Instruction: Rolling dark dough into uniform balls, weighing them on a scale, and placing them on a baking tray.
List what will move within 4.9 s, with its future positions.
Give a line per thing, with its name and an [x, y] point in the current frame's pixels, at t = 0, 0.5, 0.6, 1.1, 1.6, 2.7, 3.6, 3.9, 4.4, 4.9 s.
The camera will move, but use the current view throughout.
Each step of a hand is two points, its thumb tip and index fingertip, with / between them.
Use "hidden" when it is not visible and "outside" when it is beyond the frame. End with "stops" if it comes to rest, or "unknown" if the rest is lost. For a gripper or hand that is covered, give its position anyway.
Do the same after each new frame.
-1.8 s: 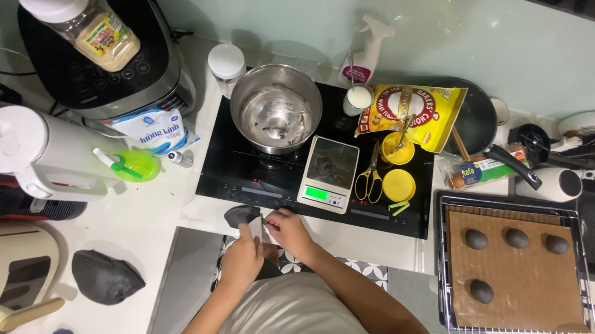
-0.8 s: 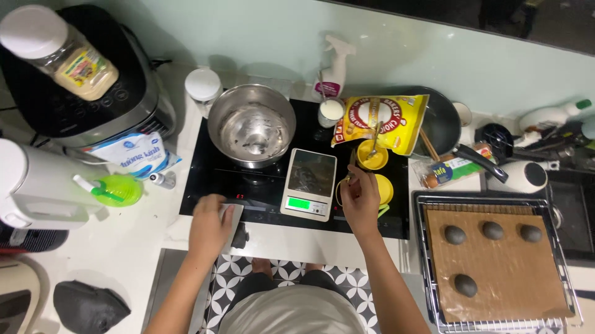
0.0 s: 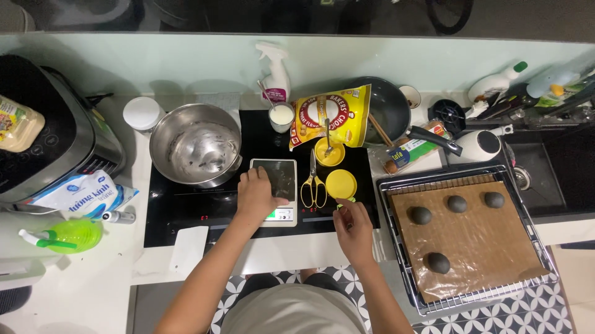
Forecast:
left hand: [287, 203]/[261, 168] [274, 192]/[267, 179] [265, 184]/[261, 173] [329, 236]/[325, 215] [306, 231]/[298, 213] [330, 289]/[337, 272] [344, 288]/[340, 278] [338, 284]/[335, 274] [319, 268]/[313, 253] [338, 299]/[335, 290]
right hand: [335, 212]/[338, 200] [320, 209]/[320, 200] [313, 209]/[311, 202] [312, 181]/[247, 193] [346, 189]/[261, 188] [352, 202]/[252, 200] [358, 208]/[259, 205] [356, 211]/[259, 208] [355, 209]/[261, 208] [353, 208]/[256, 204]

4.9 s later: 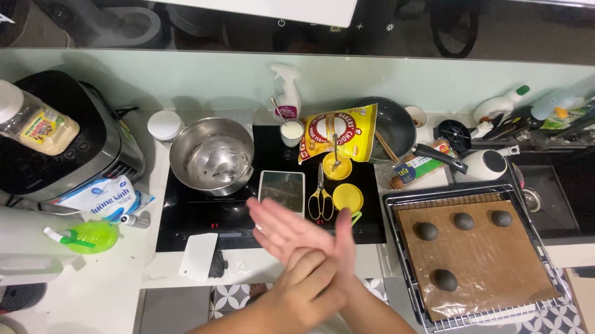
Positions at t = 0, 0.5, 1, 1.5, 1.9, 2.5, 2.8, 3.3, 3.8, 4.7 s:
dark dough ball: hidden [307, 260] hidden hidden hidden hidden hidden [304, 254] [310, 276] [314, 277]
left hand: [336, 300]/[333, 291] [323, 270]/[323, 250] [327, 287]/[327, 277] [330, 269]/[324, 252] [330, 283]/[323, 275] [333, 285]/[330, 271] [334, 283]/[328, 275] [321, 263]/[320, 245] [322, 281]/[321, 271] [332, 286]/[325, 276]
right hand: [352, 211]/[262, 205] [352, 214]/[264, 208] [355, 207]/[266, 203] [332, 202]/[250, 204] [344, 199]/[257, 203] [343, 199]/[255, 203] [338, 200]/[255, 202] [346, 206]/[262, 204] [346, 200]/[261, 203] [341, 204]/[256, 206]

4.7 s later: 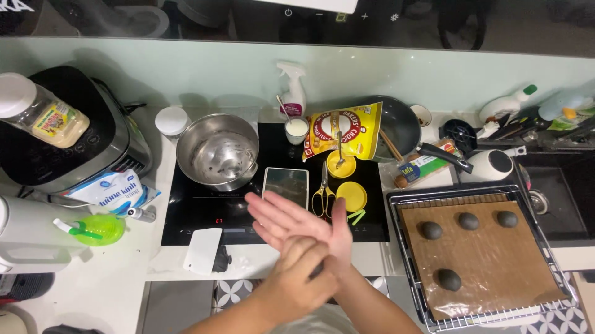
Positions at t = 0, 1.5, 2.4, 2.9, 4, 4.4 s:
dark dough ball: [317, 269] hidden hidden hidden [299, 251] [297, 238]
left hand: [336, 279]/[329, 269] [324, 274]/[305, 175] [313, 273]/[311, 259] [325, 267]/[324, 248] [317, 266]/[314, 249] [317, 243]/[313, 232]
right hand: [345, 198]/[261, 199] [311, 195]/[252, 198] [326, 190]/[250, 201] [335, 200]/[243, 205] [341, 194]/[260, 196] [329, 190]/[249, 196]

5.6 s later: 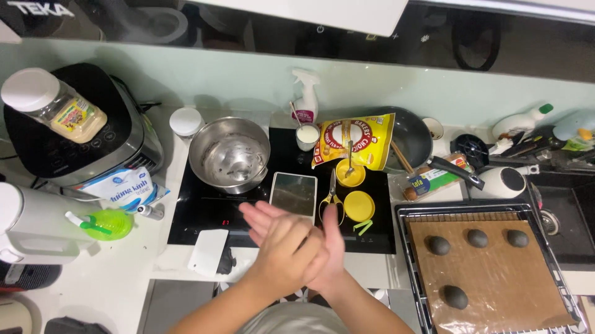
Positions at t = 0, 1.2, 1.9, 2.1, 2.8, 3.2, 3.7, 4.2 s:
dark dough ball: [302, 245] hidden hidden hidden hidden hidden hidden [330, 269]
left hand: [322, 251]/[318, 235] [321, 274]/[318, 259] [334, 271]/[331, 260] [331, 271]/[328, 261] [338, 274]/[333, 260] [339, 265]/[334, 249] [327, 258]/[323, 248] [348, 287]/[347, 267]
right hand: [342, 200]/[259, 203] [349, 203]/[266, 203] [343, 197]/[262, 202] [351, 195]/[265, 201] [348, 201]/[267, 204] [343, 204]/[262, 204] [356, 205]/[275, 203] [357, 205]/[275, 202]

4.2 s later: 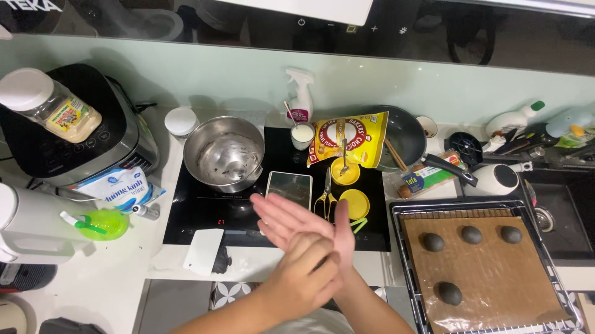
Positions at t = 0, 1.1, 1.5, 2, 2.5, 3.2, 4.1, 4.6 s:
dark dough ball: [321, 263] [303, 248] [322, 274] [443, 297] [476, 291] [481, 297] [291, 203] [289, 198]
left hand: [339, 280]/[337, 259] [301, 270]/[293, 224] [332, 307]/[362, 274] [480, 318]/[482, 297] [514, 305]/[515, 288] outside [235, 289]/[234, 283] [204, 253]/[182, 246]
right hand: [347, 199]/[267, 197] [335, 194]/[264, 197] [377, 239]/[312, 227] [512, 312]/[474, 298] [534, 314]/[536, 301] [504, 307]/[515, 289] [282, 216]/[286, 189] [214, 275]/[220, 256]

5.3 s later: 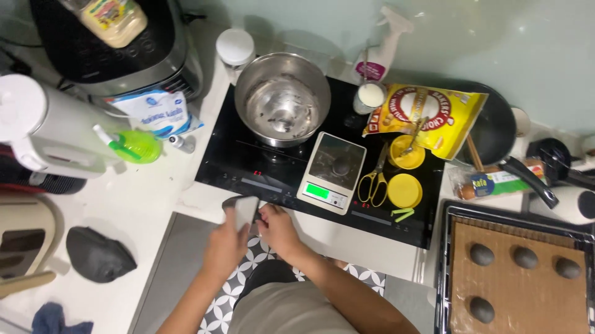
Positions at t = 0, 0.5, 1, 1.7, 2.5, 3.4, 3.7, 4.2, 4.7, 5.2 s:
white plastic dough scraper: [244, 213] [254, 221] [251, 235] [248, 213] [245, 221] [324, 171] [326, 178] [268, 170] [227, 220] [231, 197]
left hand: [246, 226]/[235, 215] [250, 236]/[246, 223] [251, 252]/[245, 235] [254, 227]/[240, 220] [247, 231]/[233, 228] [311, 182]/[317, 167] [317, 177]/[322, 172] [267, 181]/[261, 169] [232, 220]/[223, 211] [233, 197]/[210, 184]
right hand: [258, 221]/[260, 212] [287, 203]/[288, 189] [314, 181]/[310, 160] [260, 215]/[260, 210] [261, 220]/[261, 208] [330, 183]/[332, 180] [332, 182]/[336, 180] [270, 226]/[270, 218] [257, 221]/[257, 206] [271, 224]/[266, 208]

